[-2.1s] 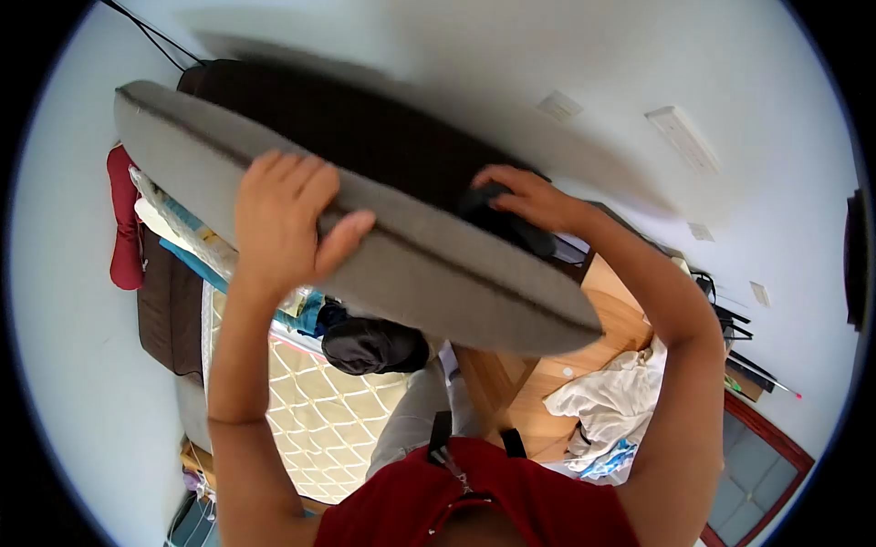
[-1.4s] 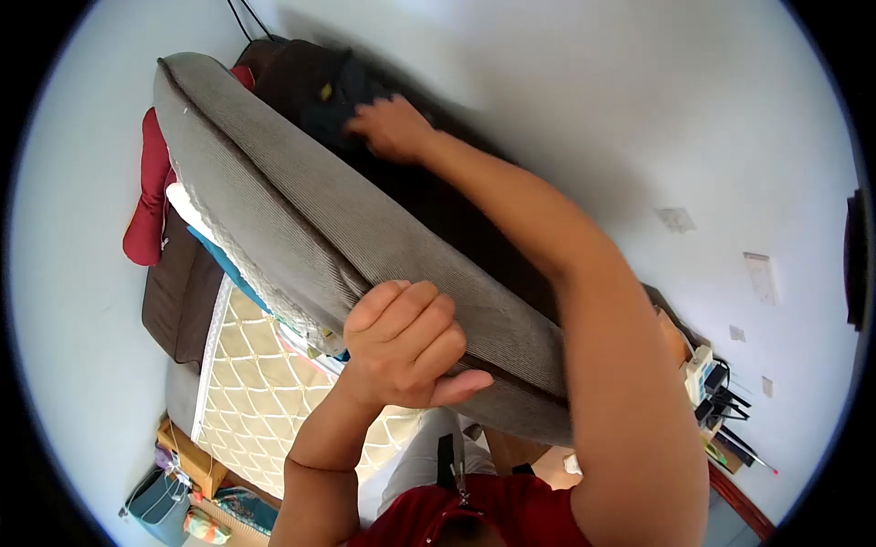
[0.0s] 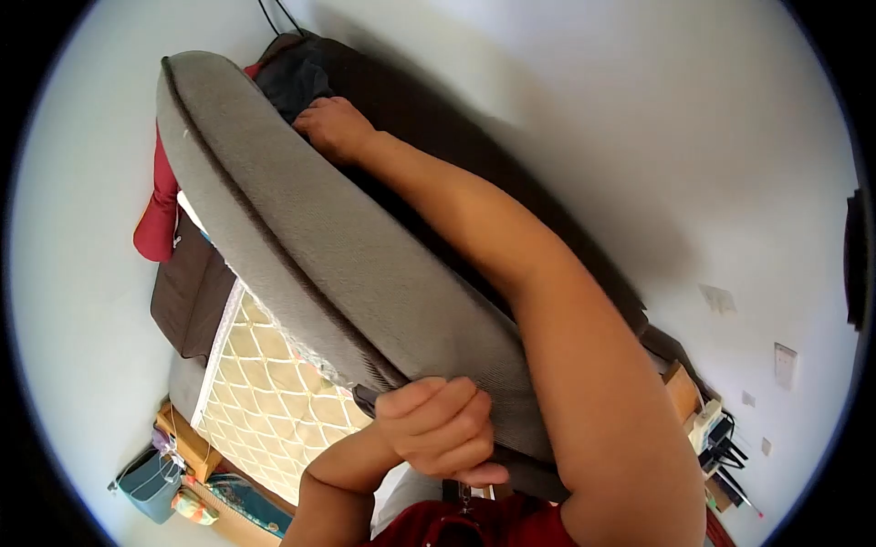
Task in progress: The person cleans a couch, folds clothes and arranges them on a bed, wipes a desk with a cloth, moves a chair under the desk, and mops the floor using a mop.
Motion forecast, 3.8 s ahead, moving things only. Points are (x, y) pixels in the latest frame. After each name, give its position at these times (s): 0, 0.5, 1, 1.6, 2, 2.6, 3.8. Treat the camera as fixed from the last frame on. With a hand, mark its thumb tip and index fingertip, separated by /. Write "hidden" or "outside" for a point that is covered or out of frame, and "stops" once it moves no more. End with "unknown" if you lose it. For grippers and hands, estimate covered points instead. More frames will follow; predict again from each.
large gray cushion: (328, 267) (369, 298) (408, 319) (410, 325) (423, 329) (368, 287) (420, 332)
gray and yellow cleaning cloth: (294, 82) (431, 220) (572, 341) (457, 197) (635, 344) (302, 97) (624, 319)
left hand: (512, 461)/(467, 430) (513, 458)/(468, 428) (526, 500)/(477, 427) (526, 488)/(477, 421) (530, 490)/(480, 425) (517, 490)/(471, 432) (518, 480)/(475, 428)
right hand: (308, 132)/(293, 130) (472, 276)/(475, 277) (562, 303)/(530, 269) (480, 252)/(462, 216) (623, 372)/(631, 348) (297, 133)/(279, 113) (631, 335)/(628, 303)

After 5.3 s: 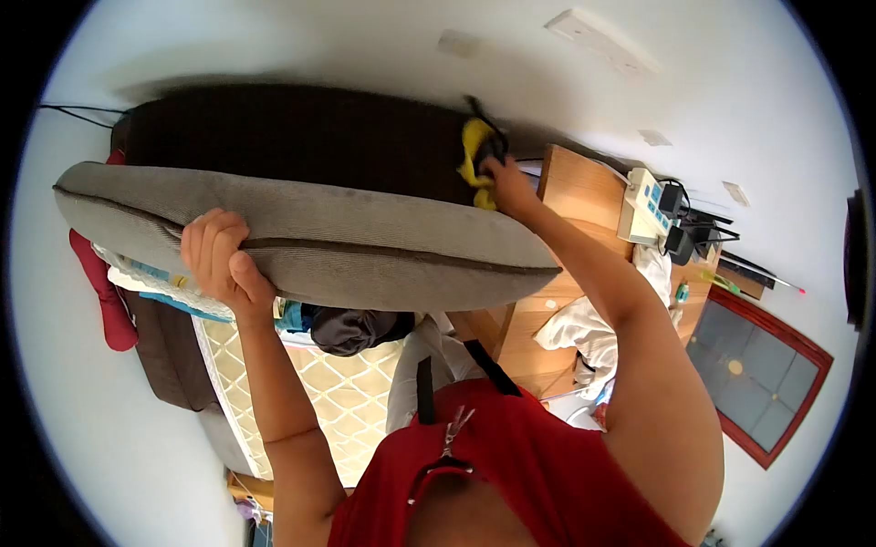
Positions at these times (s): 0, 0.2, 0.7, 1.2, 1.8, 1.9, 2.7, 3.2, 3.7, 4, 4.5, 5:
large gray cushion: (308, 235) (320, 230) (341, 187) (336, 193) (336, 201) stops
gray and yellow cleaning cloth: (480, 150) (504, 157) (582, 184) (558, 309) (536, 490) (569, 490) (607, 456) (630, 443) (695, 425) (712, 406) (706, 334) (701, 359)
left hand: (237, 253)/(247, 231) (239, 225)/(248, 207) (300, 128)/(284, 88) (301, 160)/(270, 129) (390, 414)/(383, 404) (415, 420)/(409, 407) (605, 432)/(614, 423) (643, 421)/(653, 416) (675, 420)/(690, 411) (695, 391)/(705, 386) (688, 316)/(699, 308) (684, 342)/(691, 334)
right hand: (489, 189)/(481, 168) (493, 245)/(484, 229) (589, 186)/(577, 170) (500, 306)/(499, 299) (529, 445)/(521, 443) (565, 447)/(564, 437) (611, 455)/(611, 445) (630, 443)/(628, 436) (686, 410)/(683, 402) (702, 395)/(698, 388) (642, 419)/(638, 415) (654, 420)/(651, 417)

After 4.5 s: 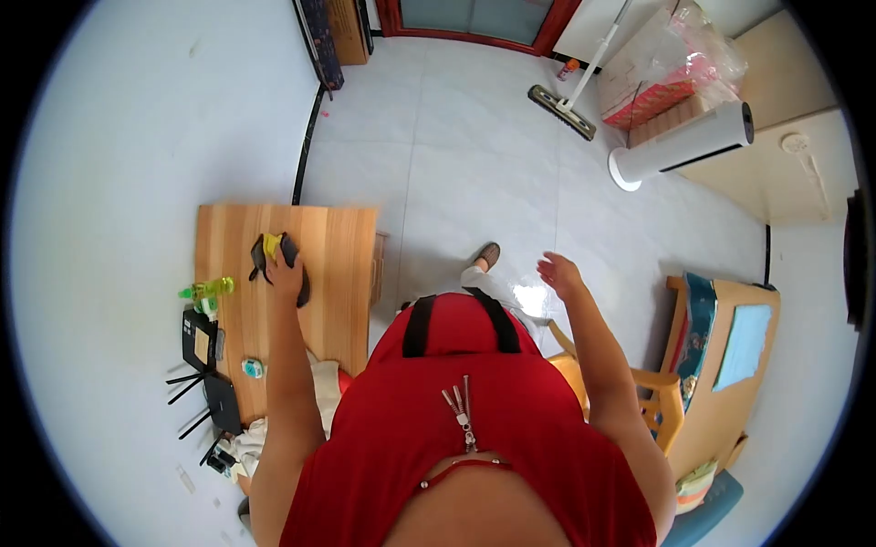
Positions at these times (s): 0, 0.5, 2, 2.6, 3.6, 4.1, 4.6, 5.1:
gray and yellow cleaning cloth: (278, 263) (329, 234) hidden hidden (293, 254) stops
red-framed glass door: (472, 16) (472, 16) (472, 16) outside outside outside outside outside
flat mop with long handle: (600, 55) (600, 55) (600, 55) (600, 55) outside (631, 18) outside outside
left hand: (295, 260)/(275, 242) (341, 238)/(325, 221) outside outside outside outside (546, 20)/outside (540, 158)/(525, 158)
right hand: (550, 253)/(543, 253) (590, 163)/(583, 167) (637, 37)/(632, 40) outside outside outside (596, 22)/(589, 19) outside

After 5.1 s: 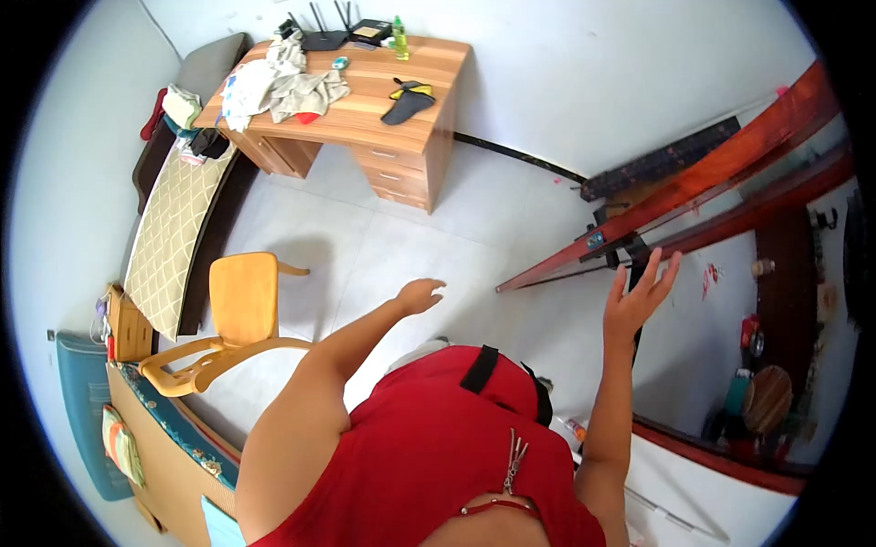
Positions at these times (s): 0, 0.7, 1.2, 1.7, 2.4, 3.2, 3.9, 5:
red-framed glass door: (705, 198) (663, 136) (658, 111) (642, 88) stops
beige towel: (307, 93) (307, 93) (307, 93) (307, 93) (306, 95) (345, 99) (356, 80) (356, 80)
white garment with blue print: (256, 85) (256, 85) (256, 85) (256, 85) (256, 85) (256, 85) (257, 82) (281, 84)
left hand: (440, 299)/(444, 287) (339, 296)/(338, 292) (329, 238)/(325, 239) (300, 295)/(299, 301) (255, 234)/(254, 237) (240, 195)/(241, 197) (198, 234)/(200, 238) (171, 200)/(173, 203)
right hand: (628, 266)/(658, 248) (542, 138)/(548, 133) (543, 108)/(549, 109) (405, 89)/(410, 83) (292, 111)/(285, 97) (326, 101)/(328, 95) (216, 108)/(210, 100) (202, 114)/(205, 110)

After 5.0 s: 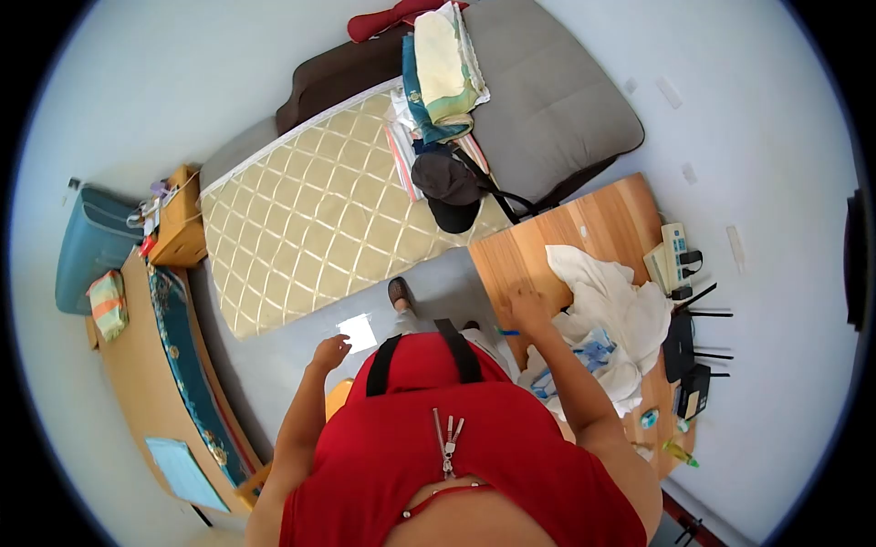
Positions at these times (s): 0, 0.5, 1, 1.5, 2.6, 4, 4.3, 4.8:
white garment with blue print: (605, 335) (628, 329) stops
folded striped covers with lace trim: (448, 66) (448, 66) (448, 66) (443, 63) (380, 124) (349, 142) (359, 118) (339, 142)
left hand: (351, 346)/(348, 339) (307, 249)/(306, 243) (306, 270)/(304, 269) (314, 232)/(313, 233) (338, 138)/(354, 149) (305, 199)/(315, 197) (293, 174)/(303, 178) (297, 144)/(314, 138)
right hand: (505, 308)/(513, 293) (451, 219)/(462, 201) (459, 91)/(477, 78) (458, 70)/(474, 60) (362, 162)/(368, 164) (337, 84)/(334, 81) (313, 63)/(308, 59) (276, 73)/(270, 66)

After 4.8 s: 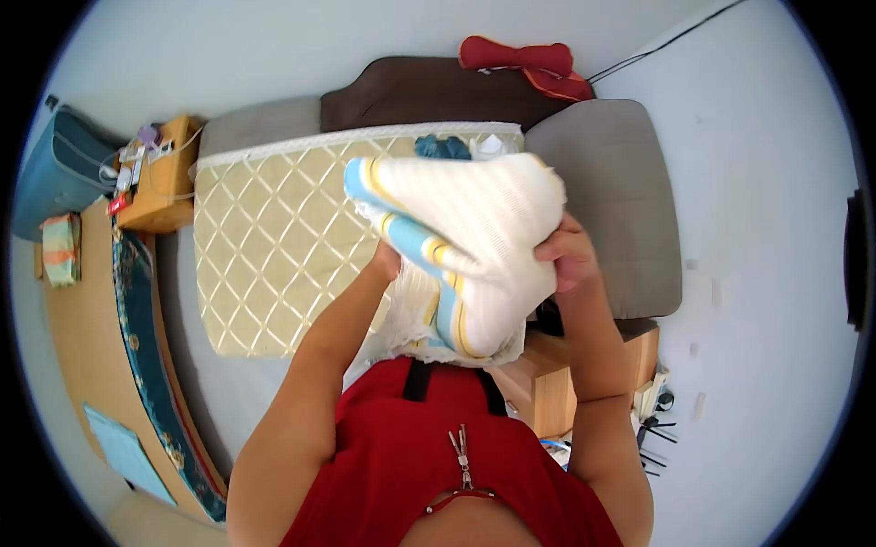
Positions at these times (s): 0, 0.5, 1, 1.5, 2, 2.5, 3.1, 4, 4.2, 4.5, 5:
folded striped covers with lace trim: (458, 246) (501, 253) (516, 242) (481, 284) (638, 210) (645, 211) (636, 206) stops
teal cloth with gold emblems: (442, 148) (442, 148) (442, 148) (442, 148) (442, 148) (442, 148) (497, 184) (480, 186) (473, 195) (449, 244) (477, 265)
left hand: (396, 215)/(415, 211) (420, 221)/(446, 238) (422, 211)/(428, 197) (403, 234)/(405, 207) (680, 112)/(671, 78) (486, 242)/(475, 235) (457, 290)/(451, 285) (449, 288)/(447, 290) (439, 282)/(436, 286) (429, 254)/(435, 264) (448, 282)/(433, 283)
right hand: (542, 256)/(512, 204) (614, 224)/(599, 186) (609, 280)/(610, 248) (556, 331)/(558, 312) (693, 288)/(688, 282) (637, 252)/(649, 242) (502, 244)/(501, 237) (483, 237)/(493, 220) (472, 243)/(468, 232) (462, 292)/(451, 283) (472, 285)/(474, 279)

